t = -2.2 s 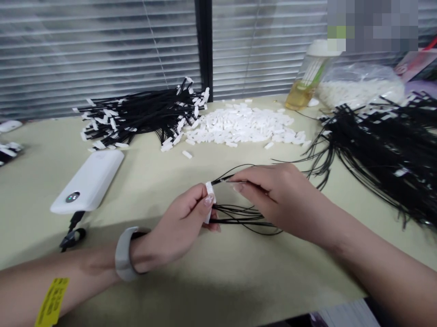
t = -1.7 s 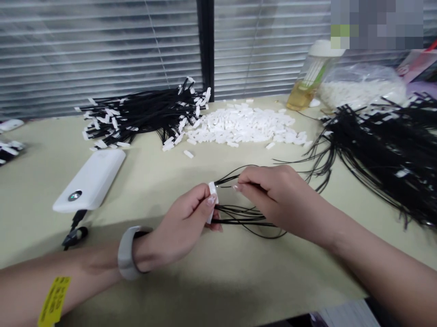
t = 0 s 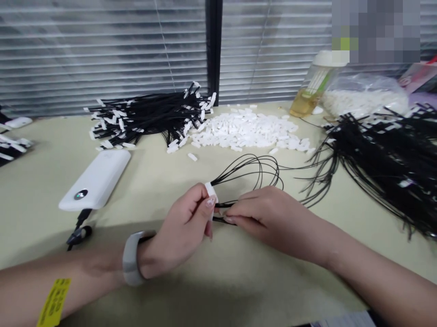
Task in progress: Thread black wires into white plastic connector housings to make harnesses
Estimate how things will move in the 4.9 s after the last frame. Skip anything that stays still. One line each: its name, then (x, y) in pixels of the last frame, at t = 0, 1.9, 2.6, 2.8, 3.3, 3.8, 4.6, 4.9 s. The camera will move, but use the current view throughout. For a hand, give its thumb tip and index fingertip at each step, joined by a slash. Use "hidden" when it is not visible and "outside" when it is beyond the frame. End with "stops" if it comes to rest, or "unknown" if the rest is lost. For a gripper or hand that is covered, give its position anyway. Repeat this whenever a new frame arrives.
black wire harness with white connectors: (224, 203) (230, 193) (229, 202) (229, 202) (229, 203) (230, 201) (242, 197) (238, 190)
left hand: (213, 196)/(212, 213) (210, 188)/(211, 203) (214, 192)/(215, 209) (214, 191)/(215, 209) (215, 193)/(215, 210) (215, 192)/(215, 208) (228, 190)/(228, 204) (217, 183)/(221, 198)

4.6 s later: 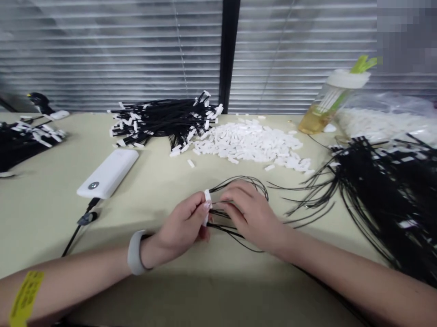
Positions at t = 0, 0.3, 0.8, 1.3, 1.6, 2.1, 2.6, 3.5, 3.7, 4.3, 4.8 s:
left hand: (210, 201)/(207, 214) (201, 193)/(201, 207) (207, 204)/(205, 218) (209, 209)/(206, 222) (212, 209)/(207, 221) (209, 205)/(206, 219) (211, 208)/(207, 222) (209, 202)/(205, 217) stops
right hand: (226, 204)/(224, 206) (231, 218)/(233, 223) (231, 230)/(233, 237) (227, 232)/(228, 239) (224, 229)/(229, 235) (234, 225)/(231, 233) (229, 232)/(230, 239) (287, 175)/(288, 168) (297, 178)/(289, 174) (374, 151)/(363, 128) (265, 207)/(259, 171)

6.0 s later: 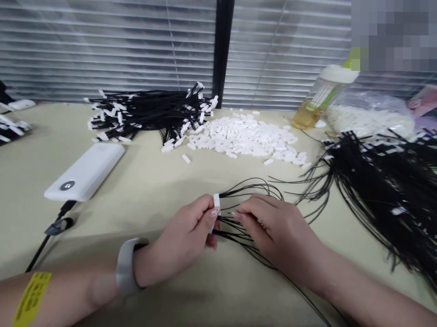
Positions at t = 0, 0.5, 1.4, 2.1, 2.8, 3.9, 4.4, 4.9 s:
black wire harness with white connectors: (229, 220) (229, 222) (230, 225) (230, 226) (223, 193) (229, 208) stops
left hand: (218, 207)/(215, 224) (221, 211)/(218, 227) (222, 213)/(218, 229) (221, 214)/(218, 229) (201, 187)/(204, 202) (213, 199)/(213, 215) stops

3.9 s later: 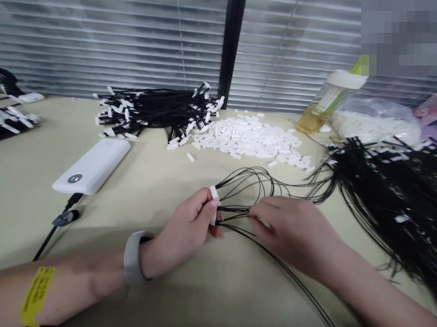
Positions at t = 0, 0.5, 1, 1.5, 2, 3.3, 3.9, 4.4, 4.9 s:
black wire harness with white connectors: (234, 208) (235, 207) (235, 210) (234, 213) (232, 223) (229, 202) (233, 207) stops
left hand: (218, 198)/(217, 213) (218, 198)/(217, 211) (218, 197)/(217, 212) (220, 200)/(218, 216) (227, 208)/(226, 224) (213, 194)/(213, 209) (218, 197)/(215, 213) (219, 199)/(217, 215) (220, 200)/(217, 216)
right hand: (260, 216)/(261, 224) (354, 162)/(358, 145) (259, 206)/(252, 211) (257, 207)/(250, 211) (245, 215)/(236, 218) (256, 228)/(270, 243) (249, 235)/(263, 250) (250, 228)/(265, 244) (250, 232)/(266, 251)

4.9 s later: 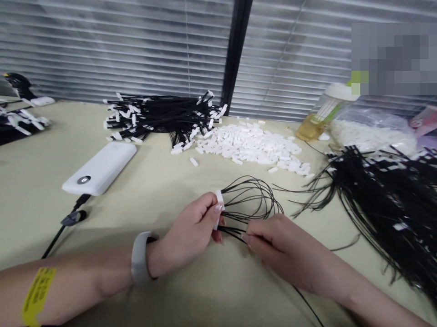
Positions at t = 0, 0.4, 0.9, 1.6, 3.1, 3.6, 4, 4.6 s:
black wire harness with white connectors: (236, 213) (236, 213) (235, 212) (238, 210) (237, 215) (239, 217) (240, 220) (237, 231)
left hand: (222, 203)/(220, 220) (222, 204)/(220, 219) (222, 202)/(219, 217) (220, 200)/(217, 216) (221, 202)/(220, 218) (223, 204)/(220, 220) (225, 209)/(223, 225) (229, 214)/(227, 229)
right hand: (252, 236)/(267, 254) (249, 232)/(266, 254) (240, 228)/(251, 249) (289, 196)/(286, 197) (261, 221)/(266, 235) (260, 213)/(268, 230) (259, 211)/(268, 231) (245, 220)/(249, 235)

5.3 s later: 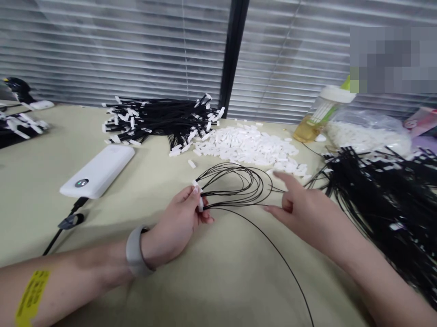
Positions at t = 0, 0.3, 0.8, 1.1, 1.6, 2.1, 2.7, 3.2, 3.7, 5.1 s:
black wire harness with white connectors: (227, 193) (225, 192) (231, 208) (232, 212) (234, 214) (234, 215) (233, 214) (234, 215) (233, 215) (232, 224)
left hand: (202, 187)/(203, 199) (203, 187)/(204, 200) (214, 198)/(213, 213) (216, 201)/(214, 218) (217, 201)/(216, 220) (217, 201)/(217, 220) (217, 201)/(216, 219) (218, 202)/(216, 220) (216, 200)/(215, 219) (224, 211)/(220, 227)
right hand: (269, 208)/(273, 182) (296, 187)/(297, 172) (266, 213)/(259, 204) (256, 212)/(251, 216) (259, 213)/(254, 218) (259, 213)/(252, 218) (257, 215)/(251, 220) (258, 212)/(254, 217) (255, 219)/(252, 224) (245, 220)/(240, 225)

